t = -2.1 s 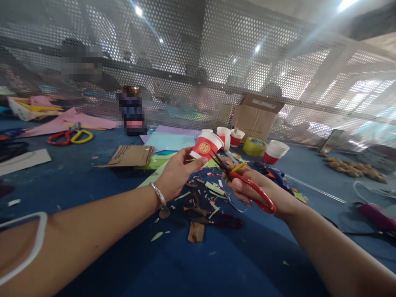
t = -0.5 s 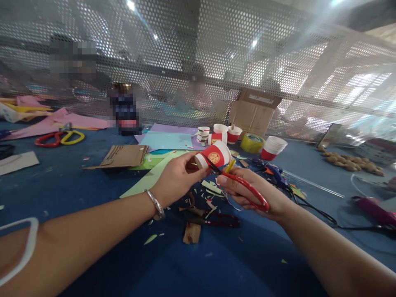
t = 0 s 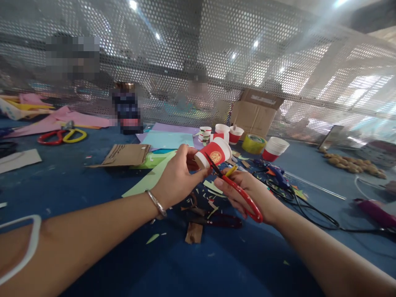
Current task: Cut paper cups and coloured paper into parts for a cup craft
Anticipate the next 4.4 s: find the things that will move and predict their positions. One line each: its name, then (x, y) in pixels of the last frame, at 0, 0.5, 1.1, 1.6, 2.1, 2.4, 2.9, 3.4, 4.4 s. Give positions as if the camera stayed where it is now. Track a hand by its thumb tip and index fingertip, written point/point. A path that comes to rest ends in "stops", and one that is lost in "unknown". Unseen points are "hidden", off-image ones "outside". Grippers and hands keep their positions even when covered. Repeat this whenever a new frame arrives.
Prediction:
left hand: (212, 169)/(200, 157) (210, 168)/(200, 152) (210, 171)/(204, 156) (208, 150)/(208, 155) (212, 155)/(210, 160) (210, 156)/(207, 152) (209, 158)/(207, 150) (212, 161)/(206, 154) (212, 158)/(208, 148)

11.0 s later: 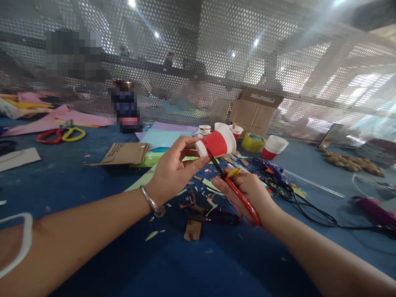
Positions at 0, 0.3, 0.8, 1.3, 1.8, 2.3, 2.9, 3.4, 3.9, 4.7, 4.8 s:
red and white paper cup: (217, 144) (219, 150) (220, 149) (222, 152) (220, 146) (220, 146) (222, 151) (217, 144) (221, 146) stops
left hand: (210, 159)/(203, 143) (213, 165)/(207, 151) (211, 154)/(206, 156) (215, 162)/(205, 155) (213, 161)/(203, 149) (207, 153)/(201, 148) (212, 161)/(205, 153) (208, 162)/(203, 148) (211, 165)/(204, 149) (211, 165)/(205, 155) (211, 165)/(205, 155)

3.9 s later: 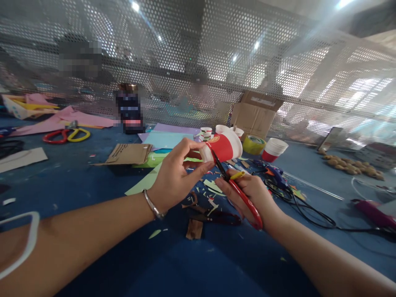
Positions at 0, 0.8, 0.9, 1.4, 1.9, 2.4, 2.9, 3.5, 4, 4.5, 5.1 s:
red and white paper cup: (223, 148) (222, 151) (222, 150) (221, 152) (221, 150) (221, 148) (225, 151) (221, 153) (222, 158) (219, 165) (218, 170)
left hand: (213, 166)/(206, 151) (213, 166)/(207, 156) (213, 166)/(207, 156) (213, 166)/(205, 156) (214, 166)/(204, 151) (209, 157)/(202, 152) (213, 163)/(205, 154) (212, 162)/(203, 154) (214, 165)/(204, 156) (209, 155)/(205, 151) (213, 162)/(207, 156)
right hand: (214, 184)/(228, 195) (213, 186)/(227, 195) (213, 185)/(228, 195) (211, 185)/(226, 194) (213, 183)/(229, 196) (216, 182)/(227, 189) (218, 183)/(229, 188) (218, 182)/(226, 186) (218, 182)/(225, 187) stops

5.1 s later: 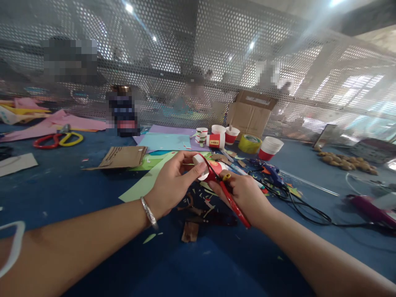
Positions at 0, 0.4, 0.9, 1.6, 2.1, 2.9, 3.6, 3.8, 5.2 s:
red and white paper cup: (213, 171) (212, 171) (211, 171) (210, 170) (210, 170) (211, 168) (211, 171) (211, 170) (205, 177)
white paper cup base with red edge: (199, 162) (199, 161) (198, 157) (197, 156) (200, 154) (199, 154) (199, 155) (199, 155) (195, 151)
left hand: (207, 163)/(202, 158) (207, 163)/(201, 156) (204, 155)/(201, 151) (207, 161)/(200, 150) (207, 157)/(202, 149) (206, 160)/(199, 147) (207, 160)/(201, 151) (207, 159)/(202, 152) (201, 156)/(194, 147)

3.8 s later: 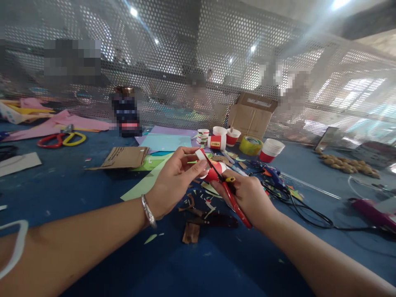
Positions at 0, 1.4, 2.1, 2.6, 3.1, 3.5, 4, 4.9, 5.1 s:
red and white paper cup: (213, 172) (206, 179) (208, 183) stops
left hand: (209, 160)/(203, 153) (203, 157)/(196, 148) (207, 161)/(201, 156) (208, 163)/(201, 158) (207, 161)/(200, 155) (208, 164)/(200, 154) (206, 163)/(198, 153) (202, 158)/(198, 147) (206, 161)/(204, 153)

